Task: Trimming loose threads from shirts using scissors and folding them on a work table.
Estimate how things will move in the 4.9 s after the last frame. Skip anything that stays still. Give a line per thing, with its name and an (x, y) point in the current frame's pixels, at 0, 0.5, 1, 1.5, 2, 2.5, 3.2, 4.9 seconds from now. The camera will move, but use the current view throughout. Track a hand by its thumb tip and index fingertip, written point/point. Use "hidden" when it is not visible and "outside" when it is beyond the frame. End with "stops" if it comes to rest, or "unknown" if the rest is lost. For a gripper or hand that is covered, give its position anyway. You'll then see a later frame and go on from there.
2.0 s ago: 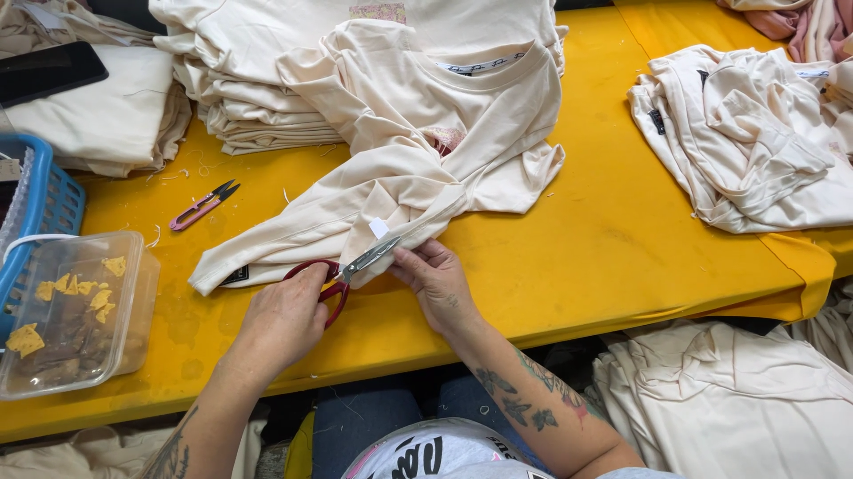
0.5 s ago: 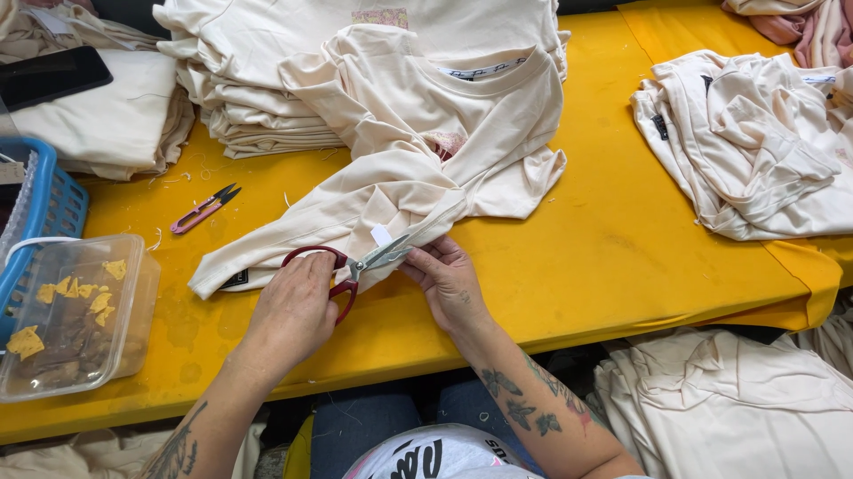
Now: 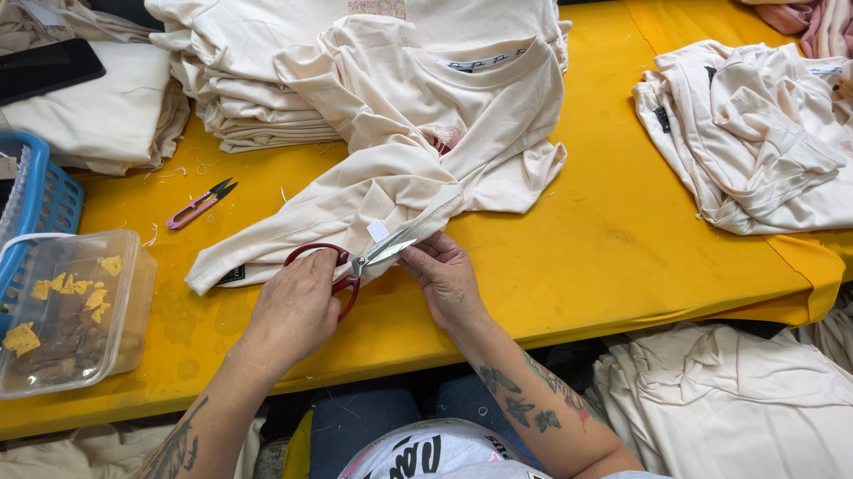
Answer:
right hand: (400, 250)/(406, 231) (417, 231)/(421, 212) (402, 248)/(406, 224) (411, 239)/(411, 219) (399, 246)/(402, 222) (394, 247)/(396, 225) (384, 250)/(389, 226) unknown

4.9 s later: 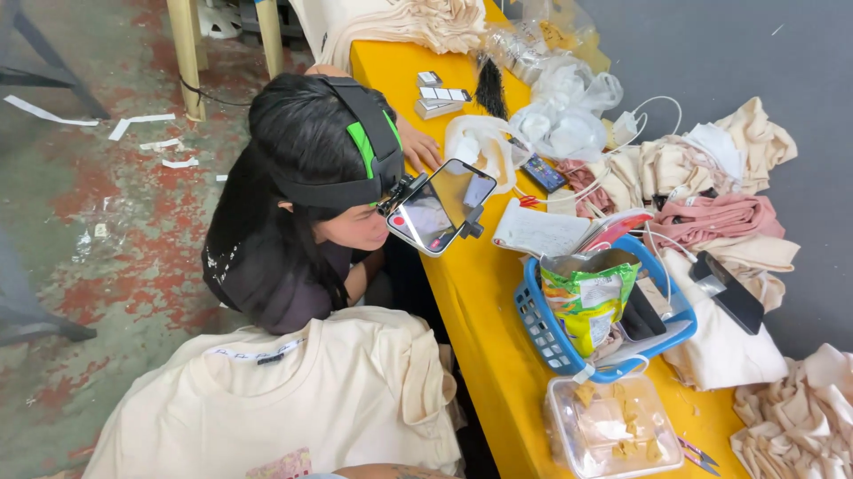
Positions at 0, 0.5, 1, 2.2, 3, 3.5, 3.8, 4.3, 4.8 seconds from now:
clear plastic snack container: (614, 424) (614, 424) (614, 424) (615, 411) (608, 415) (606, 414) (589, 399) stops

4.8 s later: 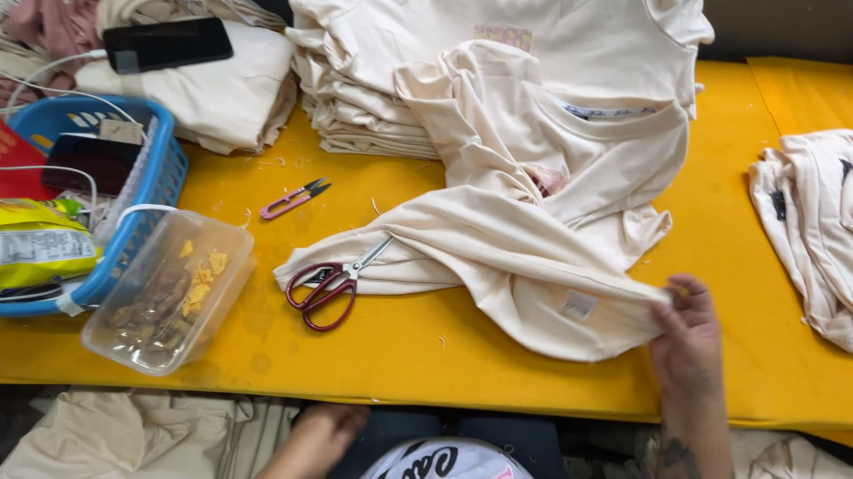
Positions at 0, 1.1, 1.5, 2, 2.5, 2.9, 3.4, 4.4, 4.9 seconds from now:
red-handled scissors: (343, 278) (343, 278) (343, 278) (322, 298) (262, 308) (286, 308) (286, 308) (286, 308) (293, 306)
cream T-shirt: (520, 213) (526, 214) (520, 216) (517, 213) (490, 213) (543, 188) (619, 209) (486, 206) (497, 201)
left hand: (376, 426)/(381, 423) (383, 449)/(372, 452) (360, 364)/(356, 371) (309, 332)/(294, 317) (270, 332)/(252, 309) (455, 342)/(452, 325) (620, 408)/(629, 339) (344, 301)/(351, 290) (282, 334)/(259, 320)
right hand: (657, 308)/(676, 284) (636, 383)/(635, 377) (632, 394)/(629, 365) (467, 277)/(457, 263) (509, 137)/(498, 153) (661, 141)/(642, 150) (690, 147)/(611, 122) (599, 205)/(573, 204) (528, 230)/(528, 221)

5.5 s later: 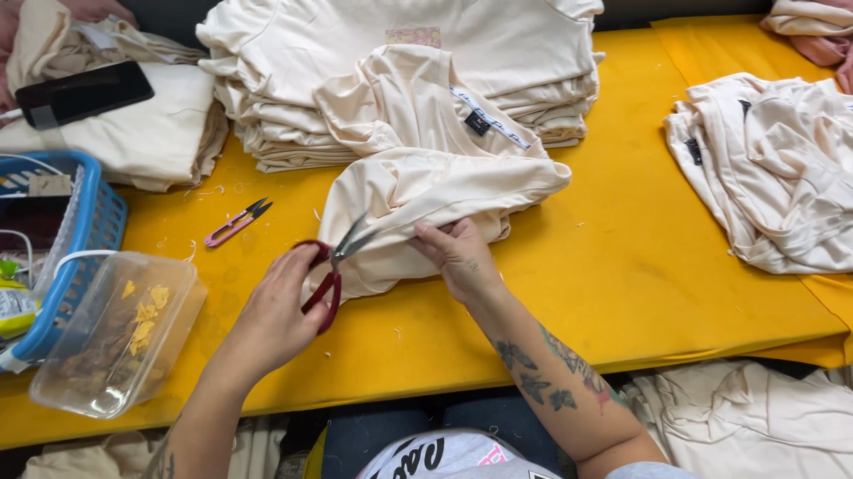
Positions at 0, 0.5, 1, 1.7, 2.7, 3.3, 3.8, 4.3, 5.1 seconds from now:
red-handled scissors: (332, 259) (360, 243) (367, 234) (376, 235) (386, 219) (392, 219) (391, 225) (403, 215) (375, 213)
left hand: (322, 299)/(322, 252) (332, 269)/(345, 222) (336, 262)/(353, 219) (340, 262)/(355, 227) (349, 253)/(366, 210) (356, 250)/(374, 214) (355, 253)/(370, 219) (363, 244)/(381, 205) (346, 244)/(356, 204)
right hand: (413, 225)/(425, 207) (422, 225)/(432, 214) (419, 229)/(424, 216) (421, 229)/(425, 216) (439, 214)/(447, 198) (437, 216)/(444, 200) (460, 200)/(465, 187) (447, 212)/(453, 194) (457, 201)/(470, 179)

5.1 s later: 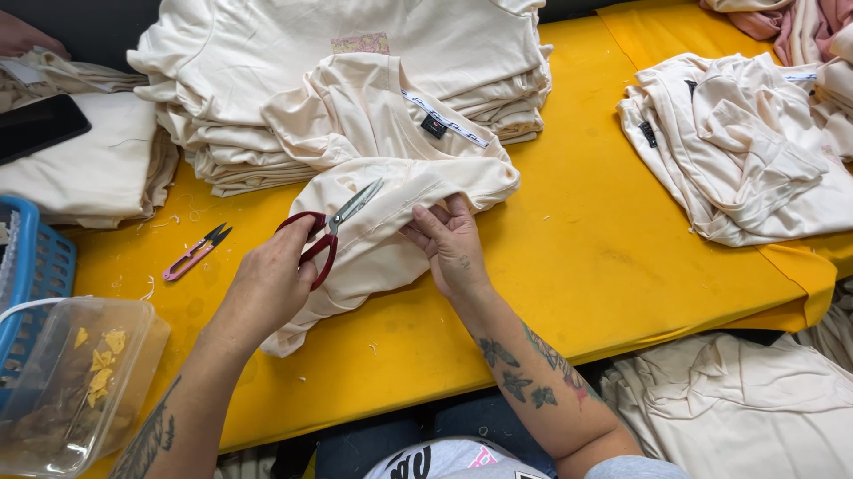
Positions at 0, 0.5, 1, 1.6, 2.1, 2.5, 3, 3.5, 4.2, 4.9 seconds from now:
red-handled scissors: (329, 229) (337, 239) (348, 236) (329, 249) (340, 248) (341, 244) (258, 263) (213, 294) (203, 307) (203, 307)
cream T-shirt: (384, 181) (386, 182) (385, 181) (384, 183) (388, 181) (387, 177) (375, 207) (372, 222) (349, 217) (340, 210)
left hand: (308, 262)/(314, 220) (311, 272)/(324, 230) (323, 265)/(335, 226) (305, 275)/(317, 237) (313, 276)/(327, 238) (334, 274)/(334, 238) (260, 300)/(245, 263) (230, 298)/(204, 272) (393, 260)/(383, 242) (270, 229)/(314, 212)
right hand: (417, 206)/(428, 183) (409, 215)/(420, 195) (404, 221)/(409, 204) (402, 221)/(421, 189) (403, 221)/(419, 192) (386, 236)/(399, 206) (380, 449)/(366, 444) (454, 235)/(467, 224) (440, 172)/(438, 184) (470, 178)/(463, 176)

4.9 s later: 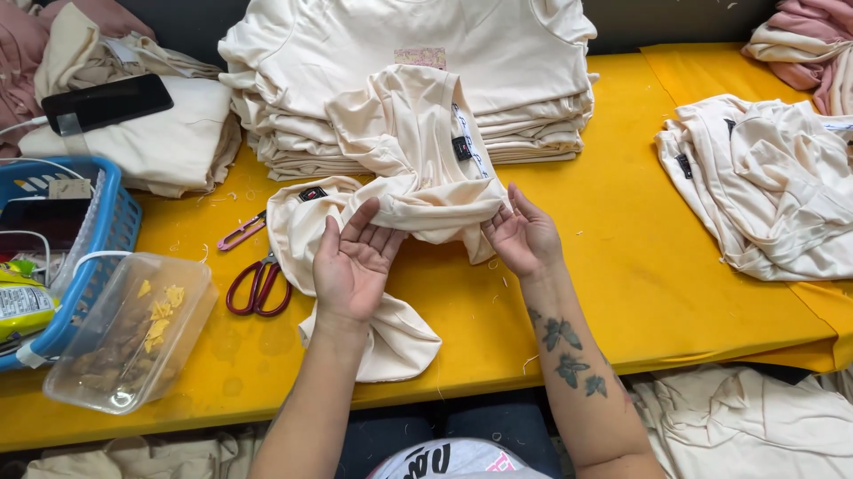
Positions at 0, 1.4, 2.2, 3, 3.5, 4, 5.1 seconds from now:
red-handled scissors: (264, 275) hidden (293, 306) (352, 250) (355, 251) (351, 239) (354, 225)
cream T-shirt: (393, 206) (370, 217) (392, 207) (396, 199) stops
left hand: (330, 215)/(372, 204) (289, 243)/(282, 229) (307, 334)/(312, 327) (332, 286)/(337, 238) (331, 280)/(339, 242) (328, 262)/(332, 223) (340, 251)/(341, 224)
right hand: (516, 191)/(508, 189) (422, 217)/(435, 196) (415, 215)/(418, 192) (401, 231)/(407, 208) (404, 227)/(410, 206) (411, 218)/(414, 201) (434, 216)/(436, 194)

